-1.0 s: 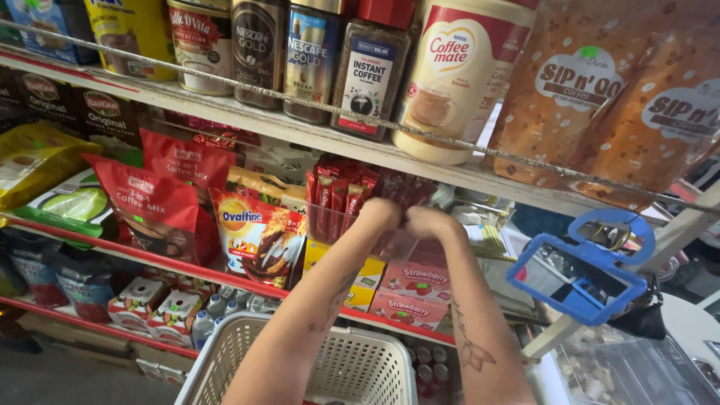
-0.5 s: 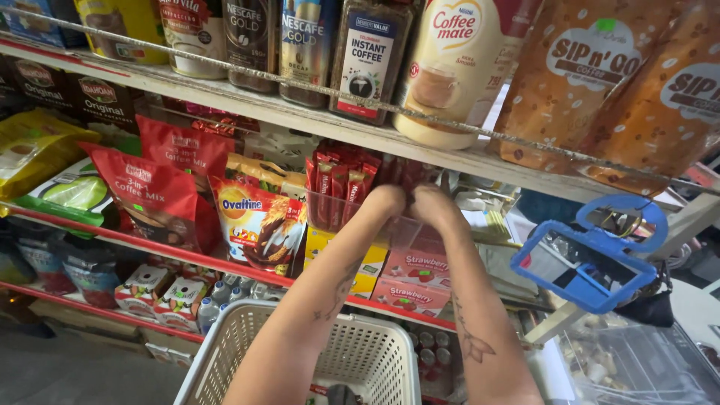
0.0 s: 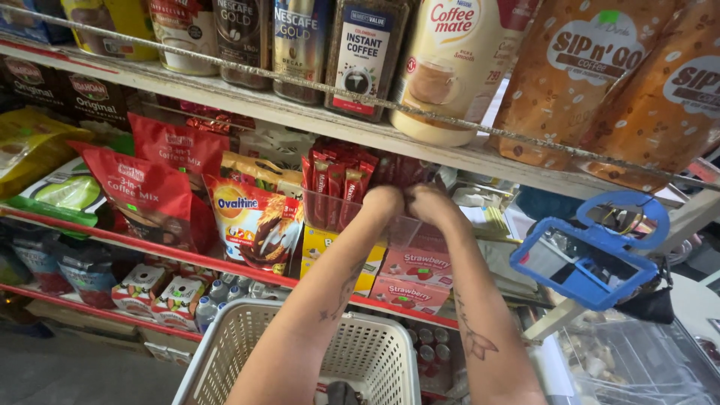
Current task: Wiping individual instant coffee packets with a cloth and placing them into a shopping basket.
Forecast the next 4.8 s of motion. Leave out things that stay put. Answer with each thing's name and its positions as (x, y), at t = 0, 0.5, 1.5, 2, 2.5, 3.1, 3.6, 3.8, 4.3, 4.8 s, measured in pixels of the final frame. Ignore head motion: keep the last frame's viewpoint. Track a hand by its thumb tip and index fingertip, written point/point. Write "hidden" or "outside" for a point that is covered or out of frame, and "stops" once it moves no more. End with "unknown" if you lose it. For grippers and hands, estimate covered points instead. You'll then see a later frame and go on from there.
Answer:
left hand: (394, 210)/(392, 205) (398, 197)/(394, 189) (392, 190)/(393, 189) (395, 194)/(400, 198) (393, 198)/(397, 201) (385, 181)/(387, 186) (393, 188)/(394, 190) (385, 197)/(388, 200) (412, 229)/(414, 223) outside
right hand: (411, 211)/(411, 208) (410, 199)/(410, 185) (418, 199)/(416, 186) (422, 207)/(422, 200) (430, 200)/(433, 187) (411, 199)/(414, 181) (406, 195)/(404, 192) (409, 200)/(404, 191) (434, 231)/(426, 225) outside

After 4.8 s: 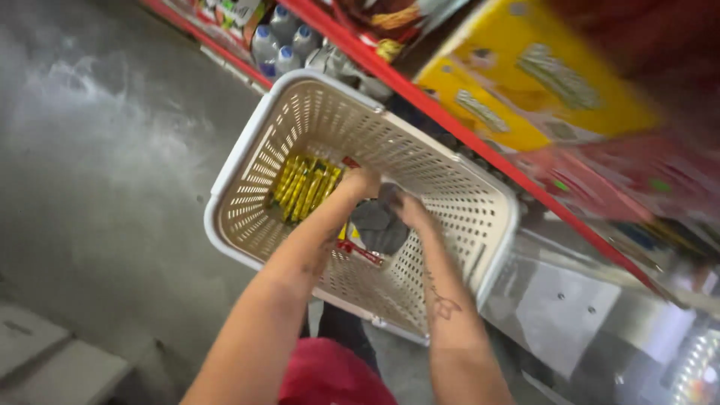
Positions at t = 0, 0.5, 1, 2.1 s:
grey cloth: (379, 224) (384, 181) (374, 202) (476, 262)
red instant coffee stick packet: hidden (351, 176) (352, 179) (460, 167)
left hand: (375, 186)/(374, 179) (355, 192)/(346, 191) (354, 181)/(345, 167) (419, 199)/(431, 165)
right hand: (392, 206)/(394, 200) (389, 209)/(392, 194) (379, 195)/(386, 188) (452, 172)/(447, 169)

